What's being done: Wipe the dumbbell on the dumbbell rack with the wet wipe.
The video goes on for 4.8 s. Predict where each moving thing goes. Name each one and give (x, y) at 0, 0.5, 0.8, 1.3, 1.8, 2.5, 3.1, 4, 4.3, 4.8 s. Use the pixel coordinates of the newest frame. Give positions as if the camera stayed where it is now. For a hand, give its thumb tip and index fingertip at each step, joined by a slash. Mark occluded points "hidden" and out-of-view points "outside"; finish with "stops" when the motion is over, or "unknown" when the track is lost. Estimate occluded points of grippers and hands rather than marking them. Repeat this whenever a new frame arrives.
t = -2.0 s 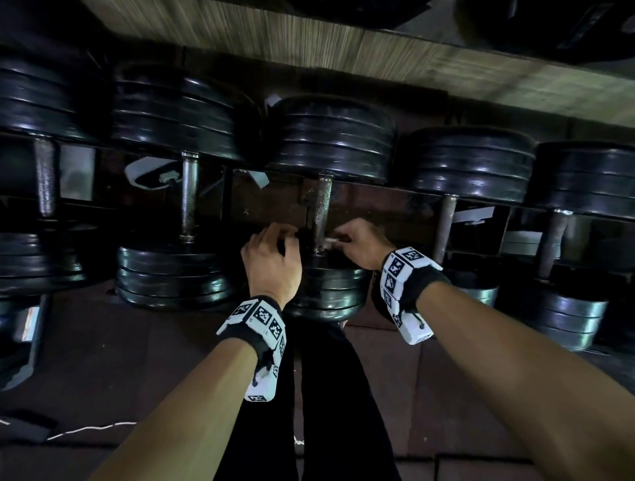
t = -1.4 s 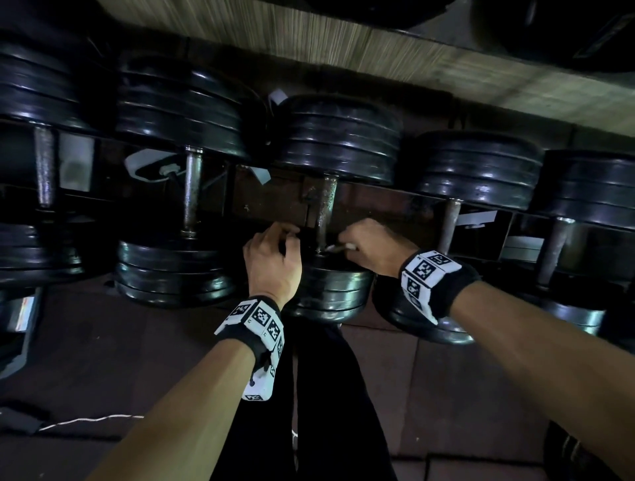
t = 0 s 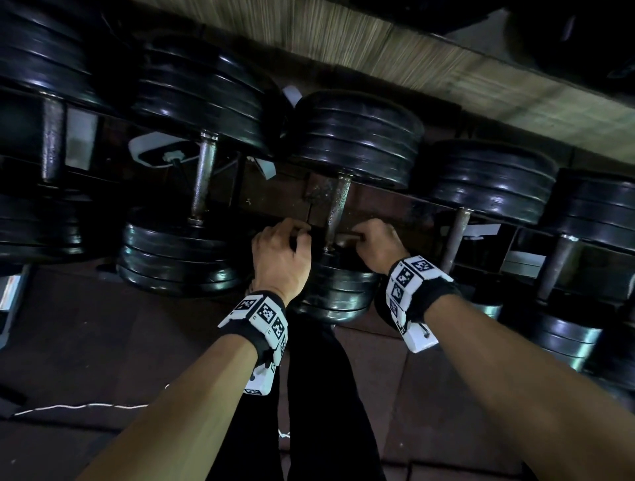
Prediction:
small white wet wipe: (347, 238) (335, 247) (338, 244) (317, 234) (319, 237) (316, 242) (359, 210) (355, 187) (323, 181) (352, 194)
left hand: (303, 230)/(309, 233) (327, 243)/(327, 240) (330, 239)/(329, 238) (319, 240)/(310, 245) (323, 241)/(317, 248) (325, 241)/(327, 240) (309, 215)/(316, 215) (309, 218)/(321, 222) stops
right hand: (358, 244)/(347, 240) (334, 249)/(332, 244) (345, 246)/(354, 219) (365, 245)/(357, 234) (362, 249)/(351, 240) (354, 246)/(347, 237) (360, 212)/(360, 212) (358, 197)/(354, 179) (335, 190)/(327, 178) (344, 190)/(339, 188)

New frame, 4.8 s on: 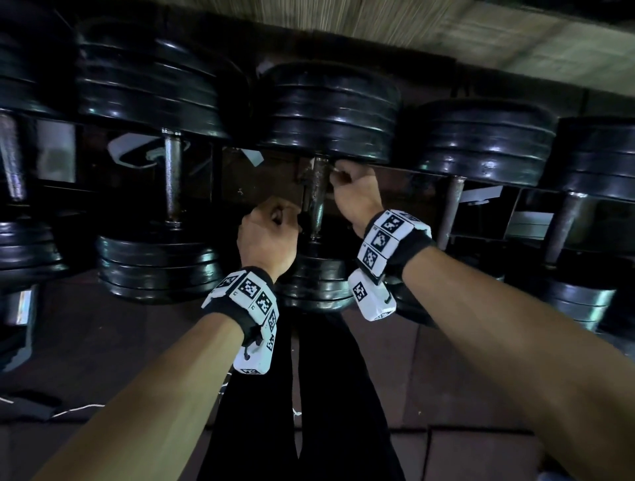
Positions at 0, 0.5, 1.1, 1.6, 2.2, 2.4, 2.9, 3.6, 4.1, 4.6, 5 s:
small white wet wipe: (334, 176) (321, 167) (336, 175) (312, 173) (296, 175) (319, 170) (335, 173) (311, 164) (302, 171) (317, 164) (315, 196)
left hand: (288, 207)/(302, 213) (287, 207)/(303, 212) (287, 208)/(301, 214) (290, 209)/(302, 209) (300, 175)/(293, 180) (306, 174)/(316, 169) (321, 171)/(326, 165) (309, 166)/(312, 168) (291, 171)/(296, 171) (314, 168)/(317, 159) (302, 199)/(303, 192)
right hand: (325, 172)/(321, 170) (324, 179)/(316, 159) (330, 171)/(326, 169) (323, 179)/(315, 160) (333, 190)/(325, 198) (328, 191)/(321, 208) (327, 194)/(320, 212) (326, 198)/(321, 211) (329, 202)/(323, 212) (333, 198)/(333, 191) (320, 201)/(324, 196)

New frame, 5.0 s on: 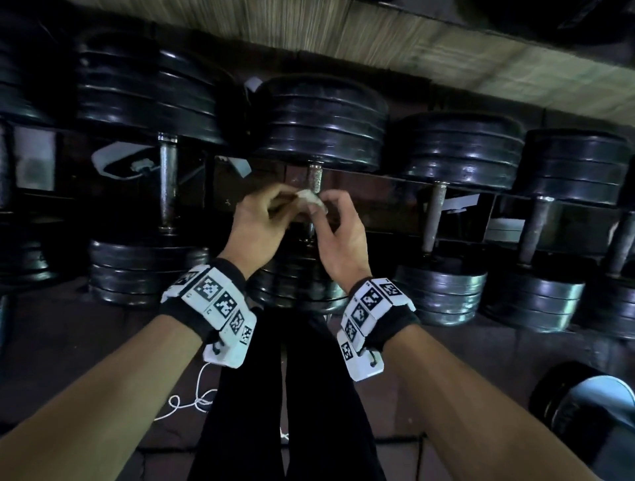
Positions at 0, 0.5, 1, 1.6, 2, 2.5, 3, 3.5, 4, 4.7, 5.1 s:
small white wet wipe: (311, 199) (328, 182) (328, 184) (330, 186) (331, 192) (327, 228) (325, 216) (326, 184) (320, 176) (312, 210) (308, 179)
left hand: (298, 202)/(298, 195) (189, 212)/(182, 201) (191, 213)/(185, 204) (188, 214)/(186, 208) (187, 213)/(187, 213) stops
right hand: (315, 204)/(319, 199) (323, 190)/(314, 193) (327, 193)/(317, 184) (328, 193)/(317, 187) (327, 200)/(322, 201) (325, 228)/(320, 227) (320, 216)/(318, 213) (322, 189)/(321, 181) (323, 186)/(320, 173) (319, 225)/(308, 215) (318, 188)/(306, 177)

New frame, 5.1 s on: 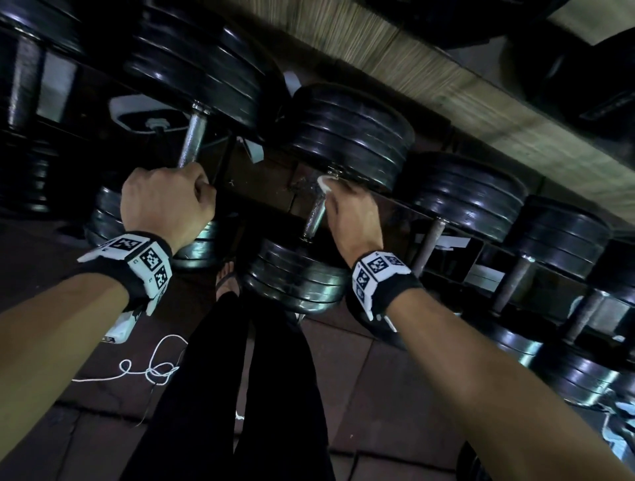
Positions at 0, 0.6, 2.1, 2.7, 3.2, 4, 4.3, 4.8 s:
small white wet wipe: (324, 183) (317, 224) (310, 177) (301, 203) (330, 183) (309, 193) (302, 210) (295, 224)
left hand: (205, 184)/(201, 190) (323, 237)/(324, 214) (312, 187)/(321, 187) (298, 211)/(303, 209) (316, 183)/(324, 175) (311, 193)/(318, 189) (305, 210)/(311, 215) (299, 227)/(306, 224)
right hand: (332, 194)/(323, 182) (323, 231)/(321, 221) (442, 270)/(434, 278) (442, 270)/(436, 283) (444, 272)/(438, 285) (445, 271)/(435, 273) (444, 272)/(434, 274) (444, 272)/(436, 279)

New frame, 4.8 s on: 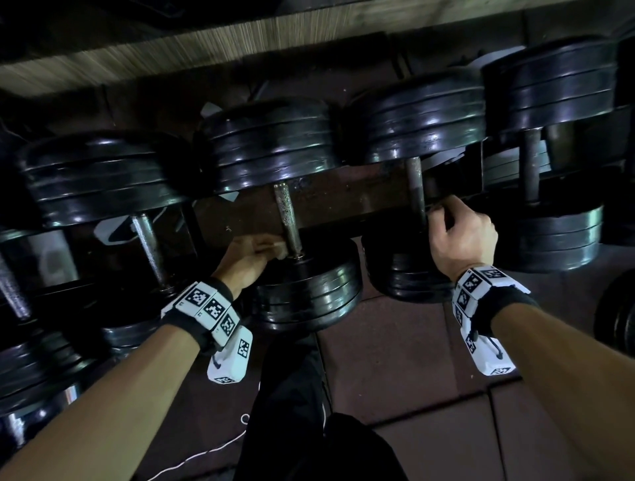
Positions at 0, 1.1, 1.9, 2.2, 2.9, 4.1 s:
small white wet wipe: (278, 249) (282, 252) (450, 213) (436, 210) (438, 220) (418, 229)
left hand: (284, 249)/(287, 243) (283, 251)/(290, 245) (414, 218)/(409, 213) (347, 239)/(333, 243) (350, 242)/(332, 257) (343, 246)/(334, 257)
right hand: (440, 208)/(438, 218) (440, 207)/(435, 212) (452, 211)/(454, 216) (440, 207)/(434, 211) (439, 225)/(433, 226) (425, 229)/(417, 231)

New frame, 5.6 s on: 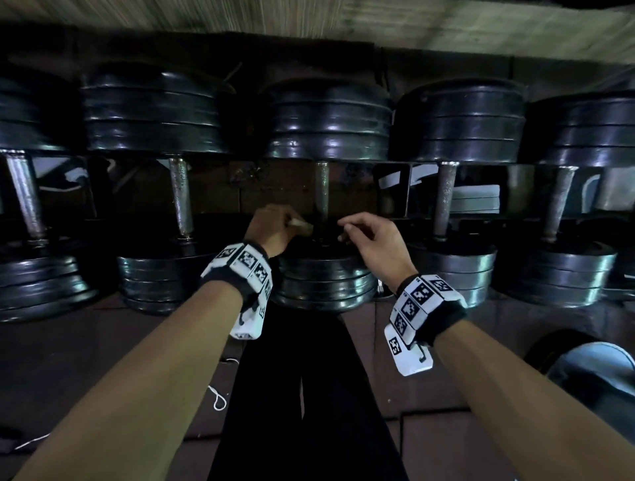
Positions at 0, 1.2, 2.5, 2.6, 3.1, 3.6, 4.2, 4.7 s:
small white wet wipe: (301, 227) (300, 232) (348, 184) (340, 189) (335, 173) (347, 178) (332, 174) (343, 179)
left hand: (305, 229)/(302, 226) (310, 233)/(309, 234) (295, 223)/(300, 218) stops
right hand: (348, 226)/(338, 225) (348, 227)/(337, 229) (339, 189)/(344, 186) (328, 188)/(330, 186) (340, 174)/(332, 177) (352, 183)/(349, 175) (336, 175)/(330, 167) (346, 182)/(345, 178)

